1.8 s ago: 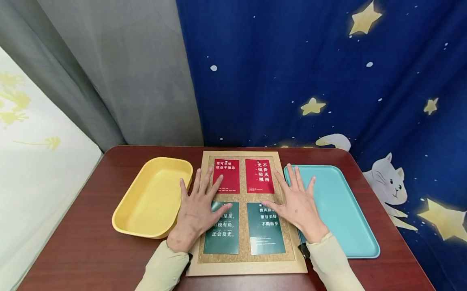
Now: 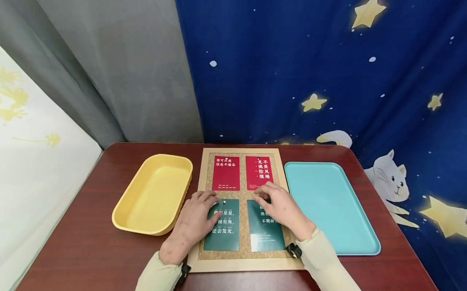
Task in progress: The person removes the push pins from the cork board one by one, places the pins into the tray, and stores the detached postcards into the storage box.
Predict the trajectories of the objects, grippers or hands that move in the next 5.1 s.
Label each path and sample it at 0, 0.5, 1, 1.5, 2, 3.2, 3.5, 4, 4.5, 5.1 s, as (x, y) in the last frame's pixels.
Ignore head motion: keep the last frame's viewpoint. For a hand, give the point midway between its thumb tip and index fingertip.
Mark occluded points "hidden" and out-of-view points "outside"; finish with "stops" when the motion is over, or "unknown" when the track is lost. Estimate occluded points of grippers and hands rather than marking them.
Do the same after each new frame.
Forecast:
left hand: (216, 208) (213, 216) (212, 221) (213, 225) stops
right hand: (250, 197) (244, 202) (242, 203) (236, 205) (229, 206) (223, 209) (222, 209) (220, 207) (220, 204) (218, 203)

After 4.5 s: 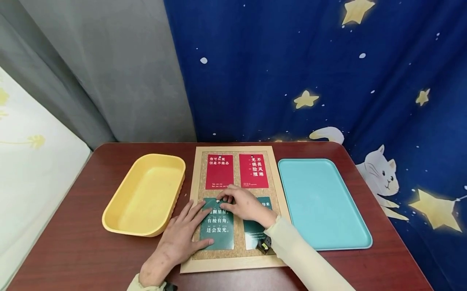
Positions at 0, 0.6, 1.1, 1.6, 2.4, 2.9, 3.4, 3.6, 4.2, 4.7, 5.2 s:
silver push pin: (218, 200) (218, 200) (218, 200) (217, 200) (218, 200) (219, 201) (220, 201) (220, 201) (220, 202) (221, 201) (226, 193)
right hand: (214, 204) (212, 202) (214, 202) (214, 202) (214, 201) (214, 203) (214, 204) (214, 203) (215, 204) (217, 203) (221, 195)

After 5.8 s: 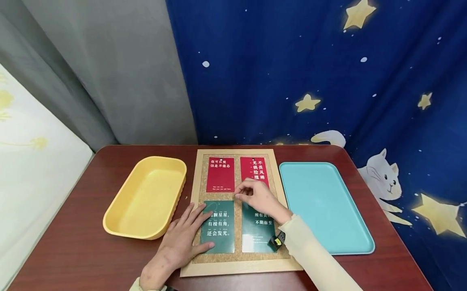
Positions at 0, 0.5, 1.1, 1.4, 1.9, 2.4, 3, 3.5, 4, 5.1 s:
silver push pin: (235, 195) (244, 192) (255, 189) (259, 188) (266, 187) (271, 187) (275, 189) (281, 189) (285, 189) (292, 190)
right hand: (231, 196) (241, 194) (251, 191) (254, 189) (262, 188) (266, 188) (272, 189) (278, 190) (282, 190) (289, 190)

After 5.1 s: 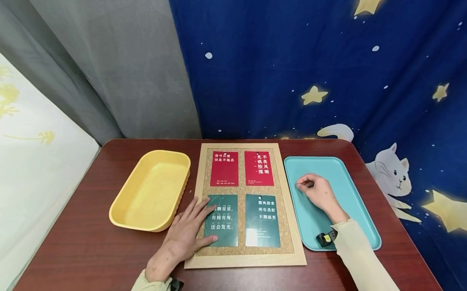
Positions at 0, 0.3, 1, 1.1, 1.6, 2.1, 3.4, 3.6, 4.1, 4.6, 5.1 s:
right hand: (294, 186) (295, 186) (293, 184) (291, 185) (282, 187) (276, 190) unknown

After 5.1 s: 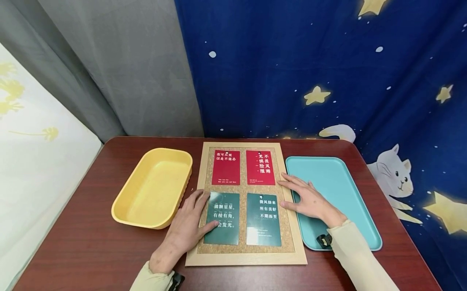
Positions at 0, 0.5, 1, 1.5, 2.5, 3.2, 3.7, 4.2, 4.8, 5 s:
green postcard with white text: (223, 218) (223, 218) (223, 218) (223, 219) (222, 217) (224, 211) (224, 207) (225, 204) (224, 202) (222, 199)
left hand: (209, 208) (208, 206) (209, 207) (209, 207) (211, 205) (212, 198) (211, 195) (212, 193) (212, 190) (209, 188)

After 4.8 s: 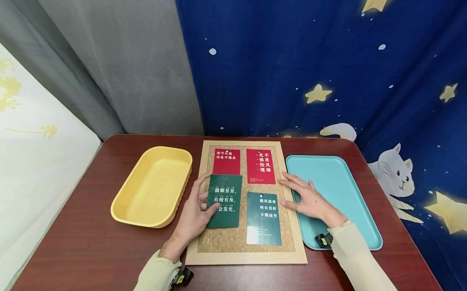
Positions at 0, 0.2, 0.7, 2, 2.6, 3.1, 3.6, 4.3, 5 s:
green postcard with white text: (224, 201) (222, 198) (215, 192) (197, 183) (183, 177) (173, 175) (164, 173) (156, 173) (153, 177)
left hand: (211, 189) (209, 187) (200, 181) (181, 174) (165, 170) (156, 169) (146, 167) (137, 167) (133, 170)

